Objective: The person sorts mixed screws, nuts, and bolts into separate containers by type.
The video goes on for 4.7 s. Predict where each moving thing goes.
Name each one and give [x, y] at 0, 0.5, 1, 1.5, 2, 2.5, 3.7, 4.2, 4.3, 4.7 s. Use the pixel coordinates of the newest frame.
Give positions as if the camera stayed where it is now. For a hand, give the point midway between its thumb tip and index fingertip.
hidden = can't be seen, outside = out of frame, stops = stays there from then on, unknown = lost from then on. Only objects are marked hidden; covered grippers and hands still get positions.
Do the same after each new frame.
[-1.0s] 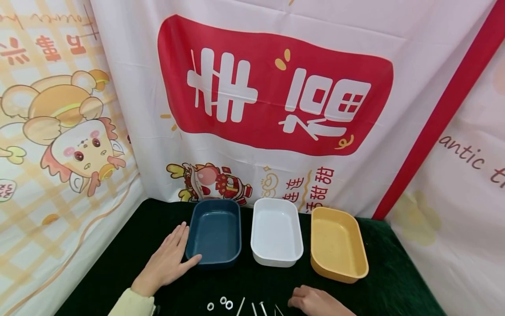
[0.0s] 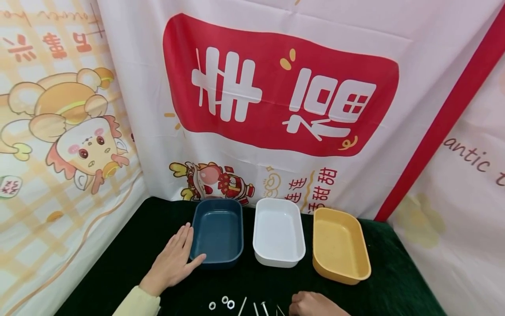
small dark screw: hidden hidden hidden [286, 301] [280, 274] [268, 244] hidden [231, 228] stops
right hand: outside outside outside [285, 305] [278, 274] [265, 245] [225, 221] [245, 230] [251, 235] [266, 258]

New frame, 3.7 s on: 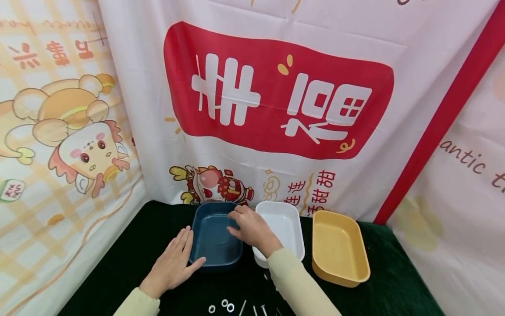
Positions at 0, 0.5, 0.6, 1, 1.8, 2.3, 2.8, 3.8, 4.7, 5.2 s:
long dark screw: [279, 312] [279, 312] [279, 312] [279, 312] [279, 312] [279, 312] [280, 311] [286, 296] [266, 251] [249, 239]
right hand: [225, 225] [245, 233] [250, 238] [266, 261] [277, 305] outside outside [282, 298] [263, 254] [245, 239]

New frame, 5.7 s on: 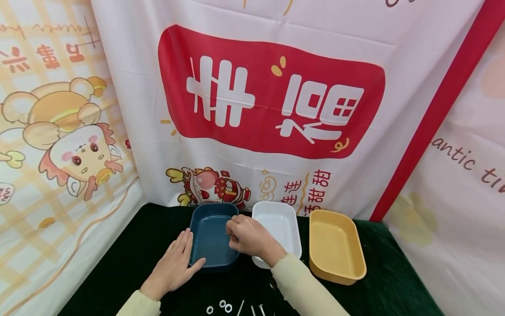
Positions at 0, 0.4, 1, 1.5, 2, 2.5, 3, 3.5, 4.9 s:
long dark screw: [236, 244] [229, 249] [220, 256] stops
thin dark screw: [274, 314] [274, 314] [274, 314] [274, 314] [274, 314] hidden hidden hidden [247, 258]
right hand: [228, 236] [222, 240] [232, 246] [249, 268] [264, 300] outside outside outside [247, 260]

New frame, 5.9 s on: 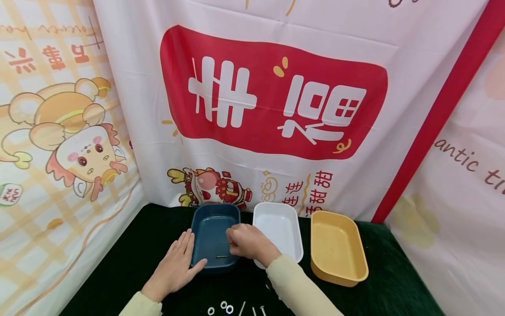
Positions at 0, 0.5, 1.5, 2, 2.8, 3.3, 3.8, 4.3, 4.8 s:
right hand: [228, 245] [222, 244] [240, 245] [261, 242] [285, 242] stops

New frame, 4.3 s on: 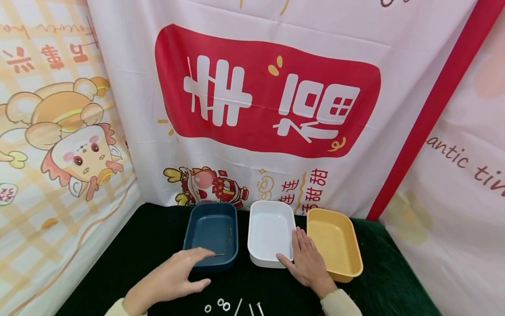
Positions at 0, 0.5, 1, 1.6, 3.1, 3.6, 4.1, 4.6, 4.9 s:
silver hex nut: [208, 308] [208, 308] [208, 308] [209, 310] [254, 256] [260, 247] [282, 234] stops
left hand: [211, 266] [207, 305] [206, 311] [210, 312] [251, 257] [258, 248] [258, 240] [247, 247] [237, 257]

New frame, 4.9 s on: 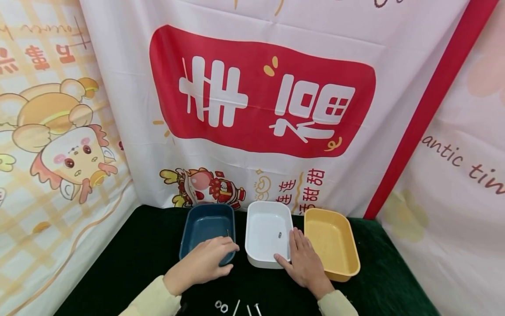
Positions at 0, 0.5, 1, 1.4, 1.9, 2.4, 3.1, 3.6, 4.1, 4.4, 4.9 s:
silver hex nut: [219, 304] [219, 304] [219, 304] [219, 304] [218, 303] [218, 301] [240, 273] [251, 247] [273, 254] stops
left hand: [234, 258] [220, 293] [213, 306] [214, 306] [217, 306] [216, 304] [239, 274] [252, 250] [260, 241] [256, 244] [242, 263]

